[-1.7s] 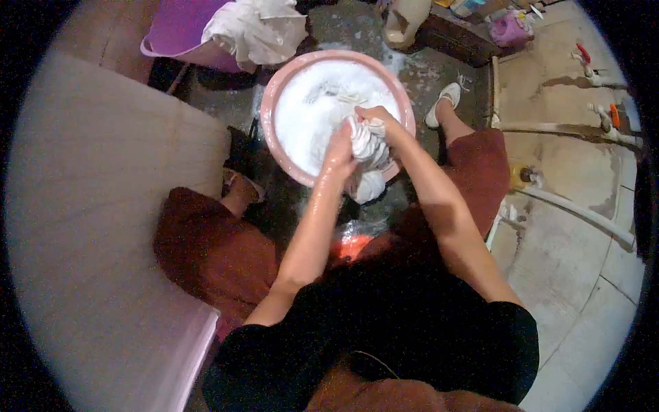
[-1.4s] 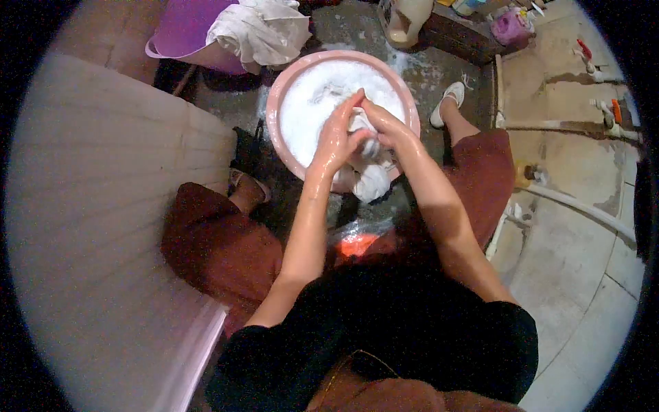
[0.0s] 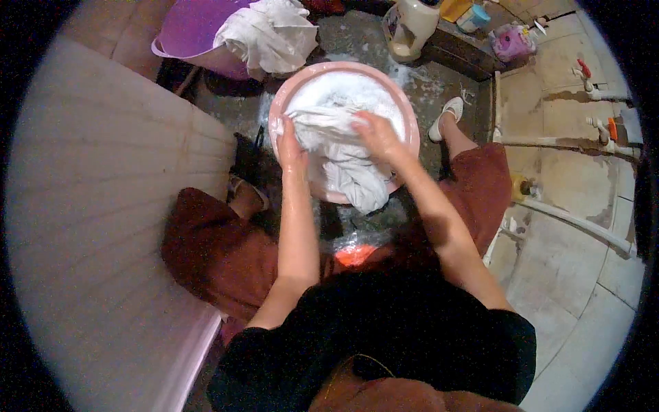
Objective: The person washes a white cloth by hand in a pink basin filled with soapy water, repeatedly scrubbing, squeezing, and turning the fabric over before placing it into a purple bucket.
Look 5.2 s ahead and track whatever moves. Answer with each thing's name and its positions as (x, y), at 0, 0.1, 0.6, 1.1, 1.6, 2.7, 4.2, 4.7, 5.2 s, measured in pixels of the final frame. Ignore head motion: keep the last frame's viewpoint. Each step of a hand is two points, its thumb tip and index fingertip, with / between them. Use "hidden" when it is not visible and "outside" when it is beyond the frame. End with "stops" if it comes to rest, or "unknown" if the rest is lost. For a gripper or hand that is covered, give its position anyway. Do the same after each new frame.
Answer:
wet white cloth: (342, 147) (353, 138) (358, 148) (370, 145) (345, 144) (350, 150) (348, 142) (350, 139) (359, 142)
left hand: (284, 113)/(293, 109) (310, 122)/(312, 122) (332, 132)/(346, 132) (359, 117)/(357, 114) (292, 104)/(295, 94) (346, 131)/(356, 128) (343, 140)/(356, 135) (337, 148)/(346, 140) (364, 140)/(361, 129)
right hand: (356, 122)/(355, 117) (315, 166)/(321, 163) (342, 129)/(342, 128) (369, 100)/(374, 112) (366, 135)/(364, 127) (354, 124)/(353, 131) (350, 124)/(352, 118) (335, 148)/(343, 147) (368, 140)/(367, 133)

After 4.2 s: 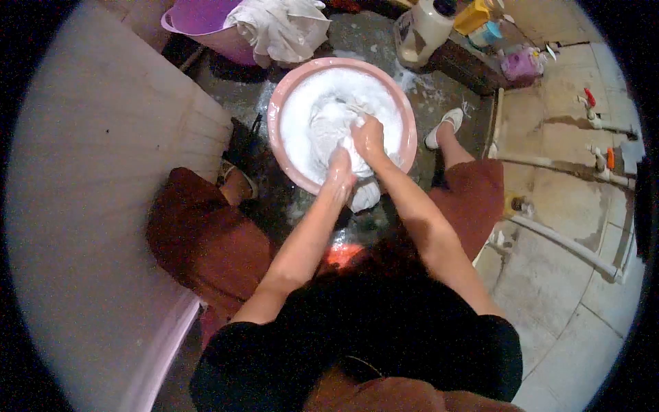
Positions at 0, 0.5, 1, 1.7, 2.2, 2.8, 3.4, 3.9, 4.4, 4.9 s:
wet white cloth: (346, 139) (349, 137) (359, 140) (347, 138) (352, 133) (355, 139) (344, 136) (344, 132) (359, 142) (350, 141)
left hand: (341, 136)/(355, 133) (335, 144)/(344, 137) (364, 138)/(362, 127) (341, 127)/(354, 133) (323, 131)/(333, 136) (354, 123)/(352, 120) (327, 121)/(340, 120) (336, 130)/(351, 133) (365, 113)/(354, 101) (316, 104)/(326, 101)
right hand: (350, 121)/(353, 116) (333, 143)/(342, 144) (368, 139)/(367, 132) (350, 124)/(352, 132) (332, 149)/(338, 148) (356, 155)/(356, 147) (346, 125)/(348, 116) (341, 127)/(347, 133) (368, 104)/(373, 120) (363, 124)/(363, 119)

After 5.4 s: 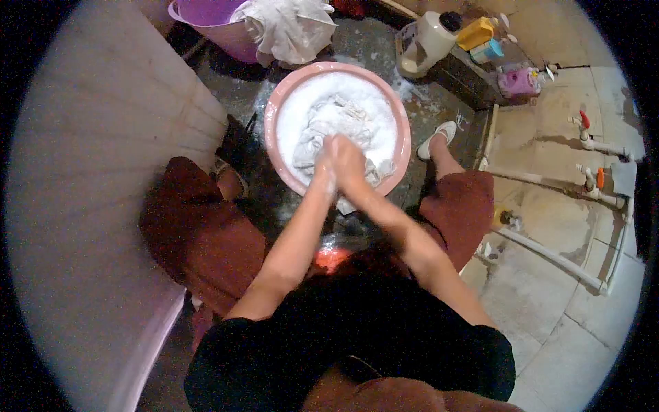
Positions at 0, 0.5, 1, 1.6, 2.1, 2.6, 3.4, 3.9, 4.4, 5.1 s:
wet white cloth: (342, 132) (334, 140) (353, 144) (331, 144) (343, 139) (338, 142) (330, 137) (339, 139) (345, 136) (331, 131)
left hand: (342, 136)/(347, 136) (345, 147)/(350, 147) (340, 111)/(358, 111) (303, 106)/(305, 105) (349, 145)/(353, 137) (344, 141)/(350, 141) (300, 99)/(281, 98) (335, 125)/(351, 131) (346, 138)/(347, 136) (328, 127)/(342, 141)
right hand: (332, 141)/(336, 141) (340, 143)/(345, 148) (371, 111)/(367, 126) (345, 142)/(354, 124) (329, 156)/(332, 155) (347, 134)/(347, 139) (348, 150)/(351, 137) (346, 130)/(351, 133) (332, 153)/(332, 157) (343, 154)/(350, 140)

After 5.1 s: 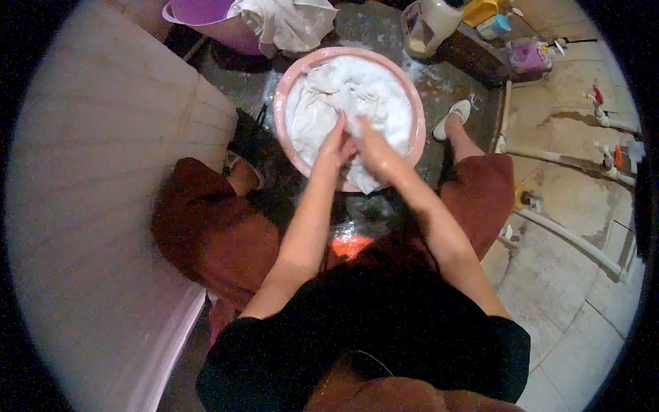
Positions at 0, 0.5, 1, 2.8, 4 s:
wet white cloth: (342, 115) (355, 115) (355, 125) (356, 125) (348, 120)
left hand: (338, 112)/(354, 125) (348, 122)/(365, 127) (357, 116)/(367, 112) (357, 98)/(371, 101) (350, 132)/(363, 131)
right hand: (356, 138)/(362, 123) (346, 132)/(351, 134) (369, 107)/(369, 109) (390, 108)/(382, 103) (346, 139)/(350, 141)

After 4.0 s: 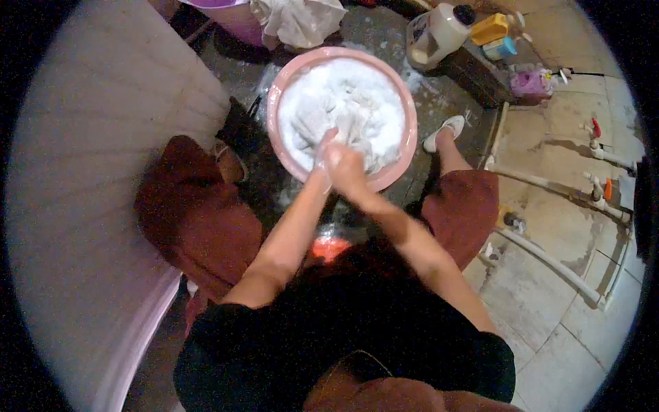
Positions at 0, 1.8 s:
left hand: (340, 136)/(353, 136) (339, 116)/(345, 117)
right hand: (336, 142)/(340, 145) (349, 130)/(351, 134)

